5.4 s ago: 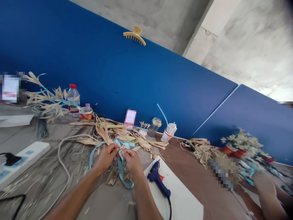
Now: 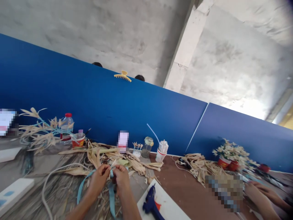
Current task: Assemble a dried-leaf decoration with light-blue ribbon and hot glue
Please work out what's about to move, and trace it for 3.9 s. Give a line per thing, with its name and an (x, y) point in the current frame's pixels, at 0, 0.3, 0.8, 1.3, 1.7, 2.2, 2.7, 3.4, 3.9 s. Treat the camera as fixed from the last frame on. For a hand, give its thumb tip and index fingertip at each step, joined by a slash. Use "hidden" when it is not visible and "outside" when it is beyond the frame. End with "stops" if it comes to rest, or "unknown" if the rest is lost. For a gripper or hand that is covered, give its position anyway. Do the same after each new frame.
small dried-leaf flower: (113, 165) (112, 166) (113, 166) (113, 168) (111, 169) (110, 172) (109, 170) (108, 171) (107, 172)
light-blue ribbon: (112, 188) (111, 191) (111, 192) (112, 192) (111, 192) (111, 194) (111, 202) (112, 200) (111, 197)
right hand: (113, 170)/(113, 170) (112, 169)/(112, 174) (112, 170)/(111, 174) (114, 169)/(114, 175) (110, 172)/(111, 178) (111, 174)/(111, 180) (110, 176)/(106, 179) (108, 177)/(107, 181) (105, 177)/(106, 183)

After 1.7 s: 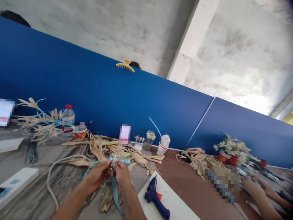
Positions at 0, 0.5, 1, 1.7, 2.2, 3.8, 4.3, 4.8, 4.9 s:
light-blue ribbon: (114, 183) (114, 184) (114, 191) (115, 190) (114, 187) (116, 185) stops
left hand: (113, 162)/(113, 164) (114, 165)/(115, 166) (113, 165)/(112, 164) (112, 164)/(111, 167) (112, 167)/(111, 169) (109, 167)/(110, 165) (109, 166)/(109, 164) (110, 168)/(109, 166) (111, 168)/(109, 166)
right hand: (112, 164)/(113, 169) (113, 166)/(114, 171) (113, 167)/(109, 170) (110, 168)/(110, 172) (107, 168)/(109, 174) unknown

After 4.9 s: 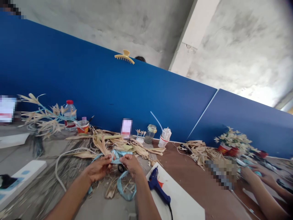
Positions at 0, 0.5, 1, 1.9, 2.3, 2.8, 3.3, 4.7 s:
light-blue ribbon: (120, 175) (126, 169) (125, 168) (125, 172) (125, 171) (120, 182) (120, 185) (118, 185)
dark blue hot glue gun: (156, 184) (156, 184) (155, 182) (160, 177) (142, 176) (123, 175) stops
right hand: (120, 158)/(122, 162) (129, 155)/(129, 151) (159, 186)/(159, 179) (162, 178)/(161, 175) (142, 179)/(140, 176) (121, 179)/(121, 178) (119, 178)/(120, 176) (119, 175)/(120, 174)

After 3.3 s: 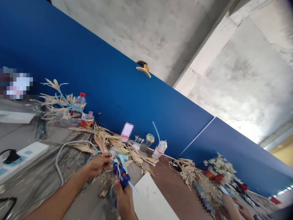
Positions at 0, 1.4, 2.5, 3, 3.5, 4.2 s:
light-blue ribbon: (113, 185) (111, 186) (110, 187) (111, 185) (118, 173) (115, 184)
dark blue hot glue gun: (121, 175) (121, 173) (118, 173) (135, 184) (149, 193) (149, 197)

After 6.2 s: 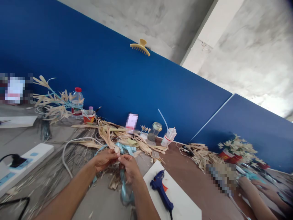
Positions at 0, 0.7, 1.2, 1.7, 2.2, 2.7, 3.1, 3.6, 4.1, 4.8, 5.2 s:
small dried-leaf flower: (118, 152) (120, 152) (122, 150) (122, 148) (125, 149) (126, 148) (126, 150) (122, 148) (123, 150) (123, 148) (122, 148)
light-blue ribbon: (123, 178) (123, 179) (125, 183) (124, 184) (125, 177) (125, 176) (125, 175) (126, 180) (128, 181) (129, 184) (131, 180)
left hand: (121, 154)/(120, 156) (122, 154)/(121, 156) (123, 154)/(123, 153) (122, 149)/(120, 144) (122, 150)/(123, 151) (125, 151)/(125, 147) (127, 153)/(127, 151) (124, 151)/(122, 152) (124, 152)/(123, 153) (125, 151)/(122, 152) (123, 149)/(121, 149)
right hand: (118, 158)/(119, 161) (121, 157)/(121, 159) (123, 155)/(120, 159) (125, 156)/(122, 157) (126, 155)/(125, 156) (127, 152)/(127, 156) (126, 153)/(125, 156) (124, 154)/(123, 157) (123, 155)/(123, 157) (123, 156)/(121, 158) (126, 154)/(126, 150)

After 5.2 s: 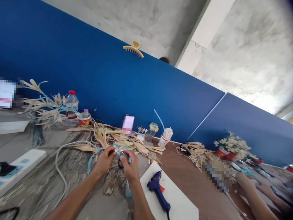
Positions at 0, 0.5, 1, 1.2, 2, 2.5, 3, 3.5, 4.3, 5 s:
small dried-leaf flower: (118, 150) (119, 151) (119, 151) (119, 151) (119, 152) (118, 152) (120, 157) (119, 161) stops
light-blue ribbon: (127, 183) (126, 185) (134, 174) (126, 182) (122, 175) (121, 174) (124, 177) stops
left hand: (119, 152)/(117, 152) (119, 152)/(117, 151) (119, 151)/(116, 150) (118, 151)/(116, 150) (120, 153)/(117, 151) (119, 154)/(117, 153) (121, 158)/(119, 157) (119, 162)/(118, 160) (117, 161)/(117, 159) (116, 162)/(116, 160)
right hand: (122, 157)/(122, 152) (125, 155)/(123, 155) (121, 159)/(117, 159) (126, 157)/(122, 157) (122, 155)/(122, 159) (123, 154)/(121, 159) (125, 152)/(125, 157) (121, 156)/(123, 160) (130, 151)/(128, 158) (123, 155)/(122, 158)

